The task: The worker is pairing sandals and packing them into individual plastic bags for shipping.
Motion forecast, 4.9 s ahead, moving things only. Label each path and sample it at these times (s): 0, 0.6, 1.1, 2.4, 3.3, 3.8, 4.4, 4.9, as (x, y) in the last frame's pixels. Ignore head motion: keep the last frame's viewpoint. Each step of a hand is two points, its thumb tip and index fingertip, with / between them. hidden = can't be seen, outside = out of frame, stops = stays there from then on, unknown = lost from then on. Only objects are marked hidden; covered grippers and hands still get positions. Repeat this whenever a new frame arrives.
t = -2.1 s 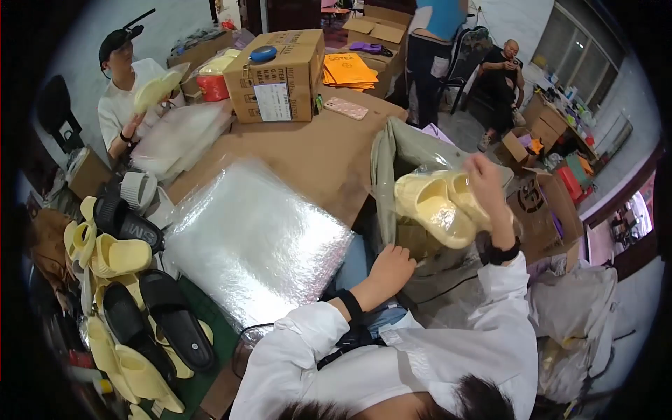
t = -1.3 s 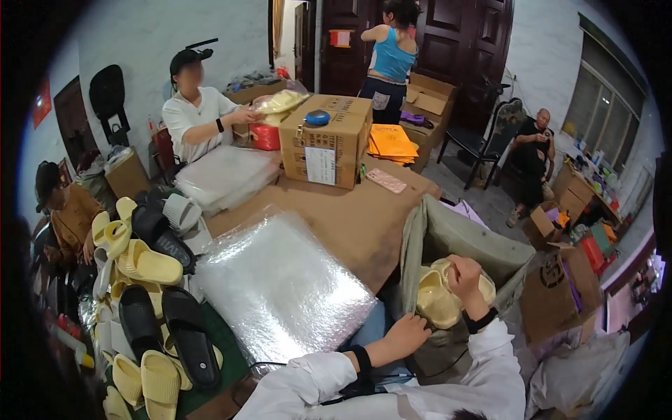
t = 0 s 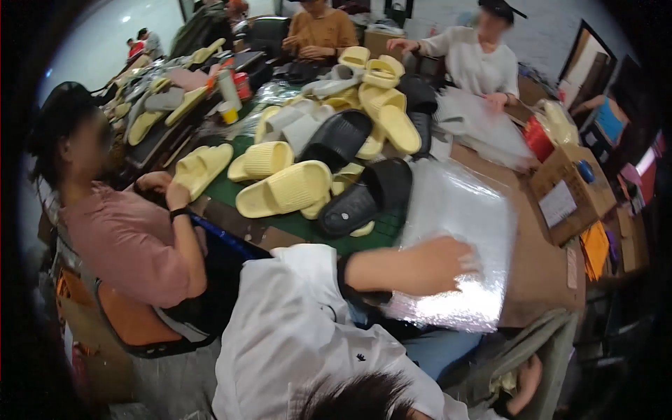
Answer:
pair of yellow ribbed sandals: (275, 178) (269, 185) (271, 191) (385, 184) (405, 106) stops
pair of black sandals: (352, 170) (352, 170) (352, 170) (352, 170) (350, 181) (348, 181) (414, 169) (466, 255)
left hand: (457, 295)/(477, 272) (274, 175)/(249, 148) (271, 185)/(263, 169) (385, 169)/(390, 172) (320, 154)/(300, 124) (316, 157)/(311, 132) (372, 145)/(373, 124) (441, 248)/(435, 229)
right hand: (523, 360)/(527, 352) (456, 312)/(458, 297) (403, 291)/(394, 281) (404, 214)/(411, 193) (434, 116)/(449, 98) (387, 199)/(398, 162) (450, 187)/(468, 156) (498, 250)/(511, 234)

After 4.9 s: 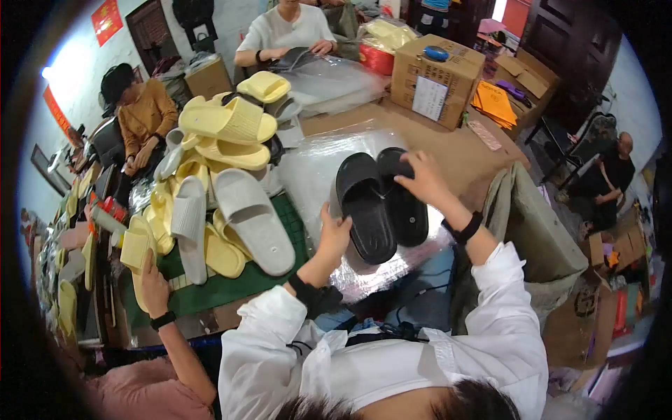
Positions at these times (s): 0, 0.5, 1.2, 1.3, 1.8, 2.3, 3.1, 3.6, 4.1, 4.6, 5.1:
pair of black sandals: (380, 203) (388, 196) (425, 292) (421, 289) (429, 285) (406, 238) (472, 187) (445, 179) stops
pair of light gray sandals: (226, 224) (226, 224) (226, 224) (226, 224) (226, 224) (226, 224) (226, 224) (235, 222) (346, 187) (390, 210) (383, 215)
clear plastic bag: hidden hidden (364, 199) (363, 198) (361, 199) (383, 222) (474, 195) (450, 192) stops
left hand: (351, 217)/(335, 206) (377, 283)/(379, 275) (362, 259)/(372, 239) (362, 254)/(371, 238) (366, 252)/(369, 239) (412, 275)/(426, 256) (252, 238)/(235, 220) (219, 225)/(215, 215) (336, 214)/(320, 172) (383, 256)/(391, 234) (363, 282)/(359, 270)
right hand: (399, 179)/(400, 159) (384, 193)/(387, 186) (462, 307)/(442, 298) (461, 308)/(442, 298) (459, 299)/(444, 288) (420, 264)/(421, 251) (491, 178)/(485, 168) (479, 232)/(477, 229) (368, 250)/(367, 217) (429, 211)/(437, 190) (387, 224)/(391, 216)

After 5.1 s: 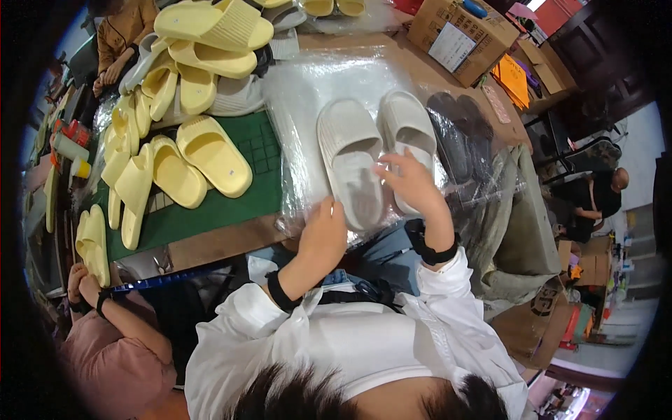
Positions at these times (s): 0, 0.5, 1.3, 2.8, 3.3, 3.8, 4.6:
pair of light gray sandals: (378, 155) (417, 140) (411, 260) (372, 144) (475, 111) stops
pair of yellow ribbed sandals: (129, 191) (129, 191) (129, 191) (129, 191) (133, 191) (128, 156) (367, 144)
clear plastic bag: hidden (335, 144) (360, 139) (363, 135) (475, 111) (479, 120) (479, 117)
left hand: (340, 228)/(338, 214) (353, 236)/(365, 214) (352, 196)/(359, 181) (357, 186)/(365, 172) (167, 180)/(129, 174) (129, 160)/(121, 150) (380, 242)/(379, 229)
right hand: (380, 166)/(386, 158) (429, 154)/(427, 136) (443, 279)/(426, 266) (407, 135)/(402, 117) (504, 78)/(496, 77) (474, 140)/(479, 122) (410, 136)/(414, 119)

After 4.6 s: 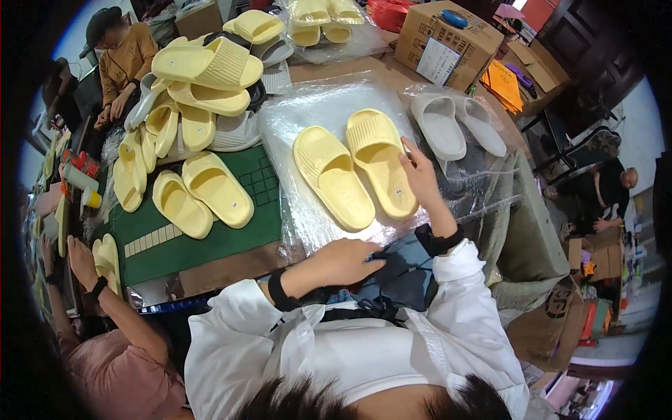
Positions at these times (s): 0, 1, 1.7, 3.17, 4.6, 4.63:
pair of yellow ribbed sandals: (357, 170) (410, 255) (363, 162) (425, 87) stops
pair of smooth yellow sandals: (202, 195) (202, 195) (202, 195) (201, 199) (374, 165) (375, 165)
clear plastic bag: (336, 157) (342, 166) (355, 178) (431, 85) stops
left hand: (376, 263)/(375, 250) (339, 228)/(347, 194) (401, 283)/(427, 264) (194, 200)/(177, 185) (345, 251)/(355, 231) (345, 251)/(356, 231)
right hand: (399, 158)/(401, 140) (443, 270)/(426, 262) (362, 178)/(365, 161) (425, 147)/(426, 124) (389, 177)/(389, 170) (385, 173)/(386, 167)

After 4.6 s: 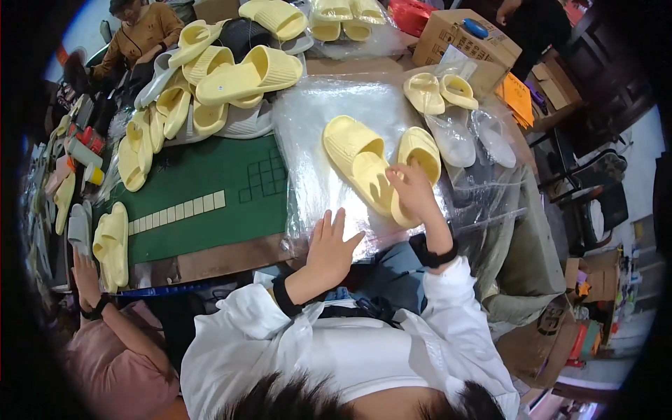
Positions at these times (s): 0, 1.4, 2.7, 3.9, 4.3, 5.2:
pair of smooth yellow sandals: (384, 167) (402, 298) (377, 184) (545, 284) (501, 260) (501, 260)
clear plastic bag: (352, 168) (356, 163) (376, 171) (540, 291) (505, 264) (507, 254)
left hand: (347, 250)/(360, 231) (346, 214)/(346, 210) (377, 264)/(396, 243) (455, 285)/(482, 283) (454, 292)/(456, 290) (440, 290)/(455, 279)
right hand: (394, 176)/(395, 170) (445, 309)/(421, 303) (364, 208)/(367, 196) (544, 318)/(553, 312) (526, 281)/(537, 275) (434, 122)/(434, 114)

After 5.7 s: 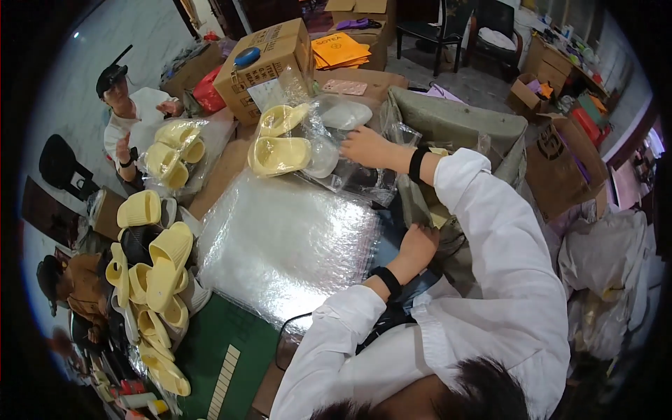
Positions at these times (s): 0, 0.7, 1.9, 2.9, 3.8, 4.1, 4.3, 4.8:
pair of black sandals: (362, 176) (362, 176) (362, 176) (362, 176) (432, 109) (460, 149) (461, 139) (451, 195)
pair of light gray sandals: (332, 134) (350, 128) (489, 163) (448, 179) stops
pair of yellow ribbed sandals: (280, 139) (299, 161) (444, 176) hidden hidden hidden hidden (421, 152)
clear plastic bag: (370, 181) (370, 181) (370, 181) (370, 181) (433, 114) (462, 151) (462, 144) (452, 191)
clear plastic bag: (338, 142) (358, 132) (490, 158) (448, 179) stops
clear plastic bag: (286, 134) (304, 163) (445, 173) hidden hidden hidden hidden (422, 150)
gray-green woven sack: (457, 157) (461, 161) (459, 171) (462, 177) (452, 210) (462, 201) (460, 197) (457, 166)
left hand: (430, 242)/(430, 236) (431, 243)/(437, 236) (444, 233)/(469, 222) (432, 235)/(452, 227) (429, 238)/(435, 228) (434, 236)/(447, 224) (437, 237)/(454, 222) (440, 235)/(454, 220)
right hand: (356, 161)/(340, 148) (375, 174)/(357, 158) (498, 151)/(497, 143) (419, 149)/(420, 140) (507, 75)/(497, 75) (510, 103)/(506, 104) (509, 89)/(510, 90) (463, 168)/(460, 160)

